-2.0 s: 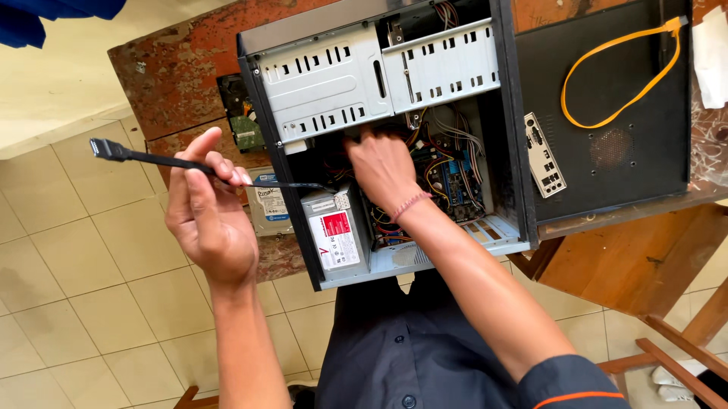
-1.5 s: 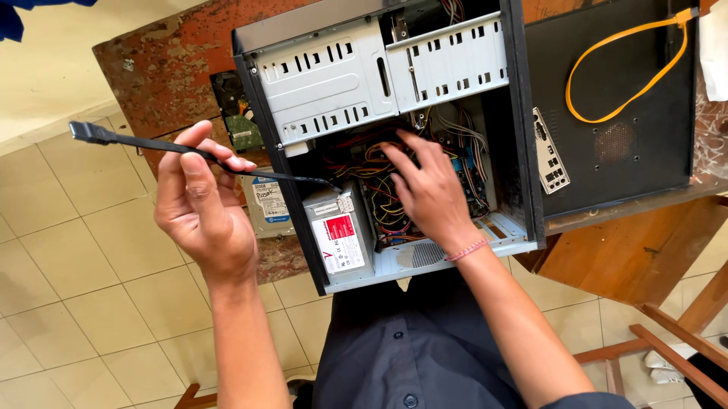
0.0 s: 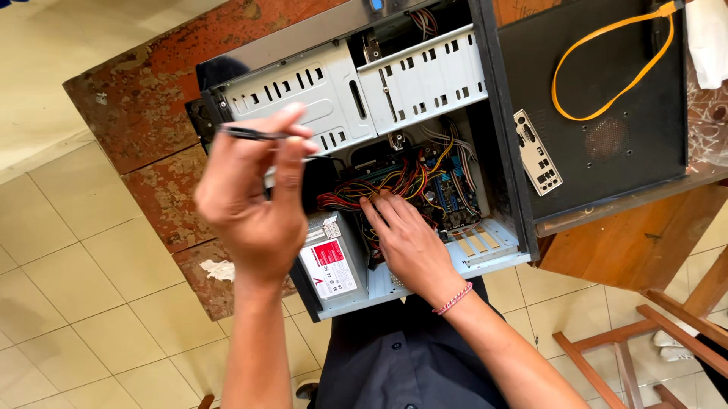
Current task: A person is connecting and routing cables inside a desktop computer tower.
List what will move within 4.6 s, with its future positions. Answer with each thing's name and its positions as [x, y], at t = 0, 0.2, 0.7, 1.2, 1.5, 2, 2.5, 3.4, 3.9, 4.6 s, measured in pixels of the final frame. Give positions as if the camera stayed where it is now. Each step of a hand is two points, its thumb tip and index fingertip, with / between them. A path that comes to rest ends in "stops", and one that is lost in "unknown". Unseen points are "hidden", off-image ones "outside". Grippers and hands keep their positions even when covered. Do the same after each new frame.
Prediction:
black SATA cable: [267, 135] [333, 142] [196, 144] [403, 198] [400, 218] [376, 215] [382, 197] [453, 223] [460, 174] [458, 157]
bundle of multicolored power wires: [375, 187] [379, 188] [372, 189] [372, 178] [372, 178] [372, 178] [372, 178] [374, 173] [362, 180] [362, 178]
left hand: [285, 140]/[285, 113] [339, 144]/[341, 127] [219, 148]/[216, 120] [396, 197]/[405, 186] [411, 227]/[411, 214] [432, 241]/[423, 242] [473, 190]/[483, 180] [425, 185]/[430, 183] [451, 164]/[443, 147] [433, 183]/[439, 150]
right hand: [386, 232]/[363, 200] [387, 234]/[367, 202] [382, 227]/[368, 203] [424, 205]/[422, 178] [428, 234]/[423, 228] [447, 242]/[436, 239] [448, 257]/[445, 254] [469, 228]/[463, 230] [455, 163]/[456, 160] [465, 146]/[465, 143]

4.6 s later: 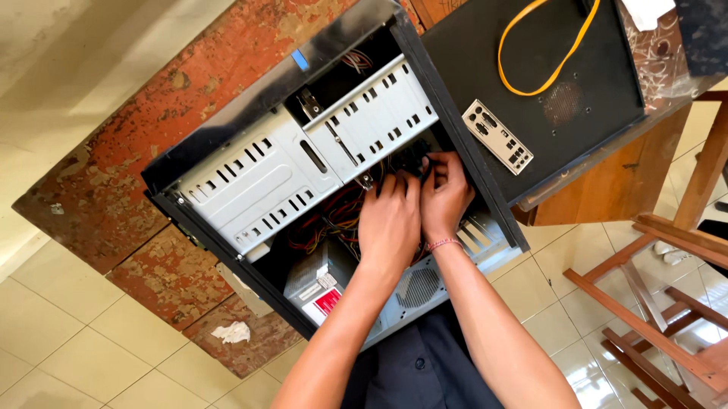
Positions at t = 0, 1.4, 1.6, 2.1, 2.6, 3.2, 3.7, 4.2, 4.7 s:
black SATA cable: [427, 173] [439, 213] [441, 211] [440, 208] [427, 172] [426, 167] [425, 166] [428, 195] [428, 195]
bundle of multicolored power wires: [341, 216] [341, 218] [341, 217] [341, 220] [342, 221] [341, 220] [342, 221] [335, 221] [372, 226]
left hand: [410, 207]/[406, 175] [416, 222]/[411, 185] [415, 222]/[412, 186] [413, 212]/[412, 187] [410, 204]/[414, 182] [404, 202]/[407, 181] [404, 204]/[404, 182] [394, 202]/[406, 183] [363, 215]/[360, 209]
right hand: [431, 159]/[429, 157] [451, 187]/[451, 176] [450, 184]/[451, 174] [446, 181]/[444, 172] [427, 161]/[424, 154] [423, 162]/[427, 150] [421, 160]/[417, 160] [439, 196]/[438, 169] [426, 232]/[413, 217]

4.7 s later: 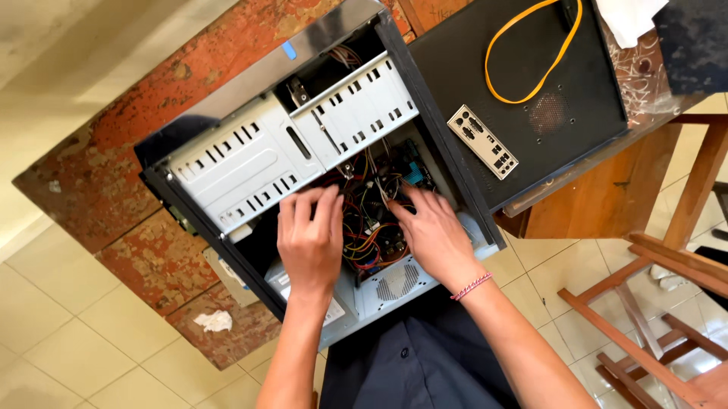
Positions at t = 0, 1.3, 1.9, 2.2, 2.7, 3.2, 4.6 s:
yellow SATA cable: [507, 101] [509, 99] [620, 241] [613, 328] [616, 388] [540, 395] [546, 362]
bundle of multicolored power wires: [347, 210] [331, 206] stops
left hand: [337, 197]/[335, 191] [401, 277]/[398, 269] outside outside [627, 388]/[620, 362] [486, 305]/[488, 315] outside/[561, 390]
right hand: [403, 222]/[391, 207] outside [719, 343]/outside outside [655, 406]/[627, 369] [502, 283]/[497, 253] [524, 304]/[523, 291]

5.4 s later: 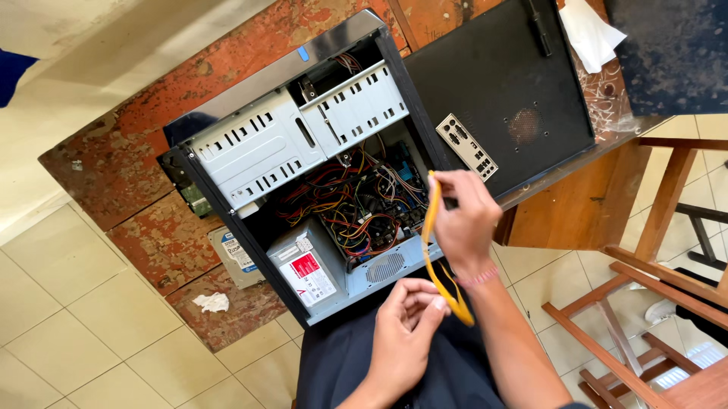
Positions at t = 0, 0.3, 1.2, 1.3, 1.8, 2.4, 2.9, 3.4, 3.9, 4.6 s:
yellow SATA cable: [438, 282] [385, 232] [403, 228] [403, 228] [399, 224] [376, 236] [380, 266] [407, 277] [393, 262] [387, 247]
bundle of multicolored power wires: [330, 195] [330, 195] [330, 195] [330, 195] [330, 195] [330, 195] [330, 195] [330, 195] [311, 192] [311, 189]
left hand: [447, 306]/[438, 294] [398, 254]/[376, 250] [398, 237]/[394, 228] [400, 240]/[396, 229] [394, 240]/[389, 230] [370, 228]/[369, 219] [358, 238]/[349, 221] [391, 242]/[380, 237] [355, 213]/[334, 189] [355, 193]/[334, 174]
right hand: [427, 178]/[429, 176] [395, 158]/[388, 153] [400, 147]/[402, 146] [402, 149]/[403, 146] [406, 152]/[401, 144] [400, 196]/[393, 180] [474, 305]/[461, 296] [474, 255]/[467, 247] [380, 193]/[371, 188] [368, 189]/[363, 188]

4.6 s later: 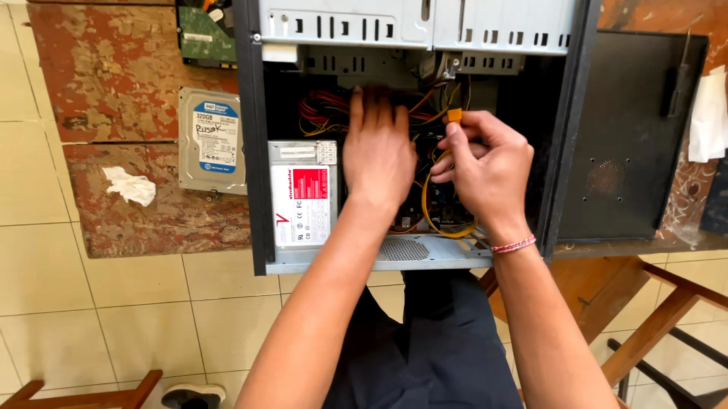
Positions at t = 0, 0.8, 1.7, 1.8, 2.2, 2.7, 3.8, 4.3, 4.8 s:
yellow SATA cable: [430, 222] [468, 140] [441, 205] [433, 209] [418, 215] [414, 215] [425, 213] [429, 203] [438, 184]
bundle of multicolored power wires: [353, 110] [361, 116] [347, 108] [348, 108] [340, 116] [341, 122] [359, 116] [361, 113] [355, 128]
left hand: [405, 144]/[395, 105] [412, 149]/[426, 96] [418, 119]/[406, 92] [421, 115]/[410, 87] [415, 120]/[407, 90] [413, 112]/[410, 93] [408, 78]/[410, 74] [414, 77]/[415, 76] [409, 103]/[403, 104]
right hand: [452, 129]/[444, 127] [450, 135]/[442, 127] [465, 120]/[456, 108] [463, 114]/[454, 105] [447, 120]/[437, 107] [434, 119]/[427, 110] [443, 120]/[434, 111] [452, 116]/[443, 106] [435, 87]/[458, 78]

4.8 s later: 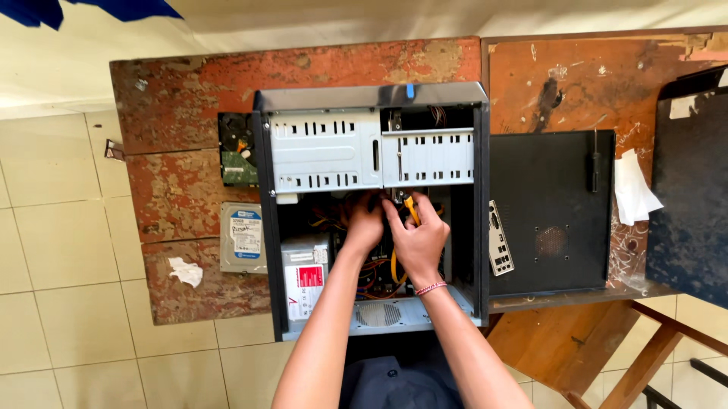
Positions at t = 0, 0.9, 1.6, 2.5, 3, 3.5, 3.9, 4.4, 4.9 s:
yellow SATA cable: [395, 270] [398, 259] [392, 275] [415, 303] [425, 329] [414, 321] [401, 305] [419, 296] [436, 292]
bundle of multicolored power wires: [345, 216] [342, 221] [338, 224] [349, 219] [358, 225] [358, 225] [361, 221] [360, 230] [368, 249]
left hand: [383, 196]/[381, 194] [381, 195]/[378, 188] [380, 189]/[381, 188] [387, 202]/[386, 200] [381, 282]/[380, 260] [360, 256]/[364, 250] [356, 237]/[365, 238] [404, 297]/[395, 290] [407, 297]/[401, 300]
right hand: [388, 205]/[404, 197] [388, 201]/[397, 200] [402, 230]/[406, 205] [451, 292]/[437, 279] [510, 267]/[480, 266] [462, 244]/[454, 255] [455, 226]/[449, 236] [489, 219]/[478, 221] [529, 215]/[512, 216]

